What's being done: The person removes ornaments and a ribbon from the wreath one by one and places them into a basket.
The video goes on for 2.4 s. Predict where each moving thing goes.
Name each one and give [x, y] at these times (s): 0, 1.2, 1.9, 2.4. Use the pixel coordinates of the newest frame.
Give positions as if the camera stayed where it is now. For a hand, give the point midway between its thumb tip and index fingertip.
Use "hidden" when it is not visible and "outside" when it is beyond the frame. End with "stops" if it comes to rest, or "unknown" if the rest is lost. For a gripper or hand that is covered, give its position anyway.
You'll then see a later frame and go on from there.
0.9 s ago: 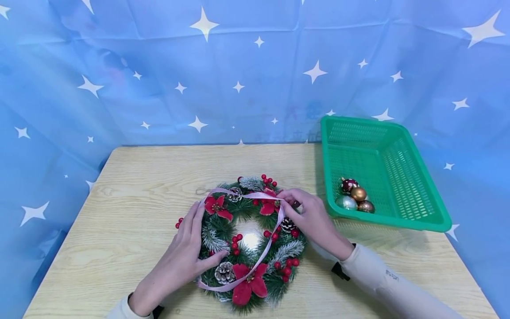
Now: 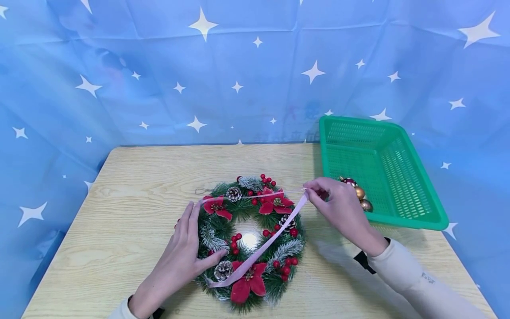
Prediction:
pink satin ribbon: [292, 215] [342, 193] [370, 189] [382, 199]
right hand: [313, 191] [372, 164] [403, 167] [417, 165]

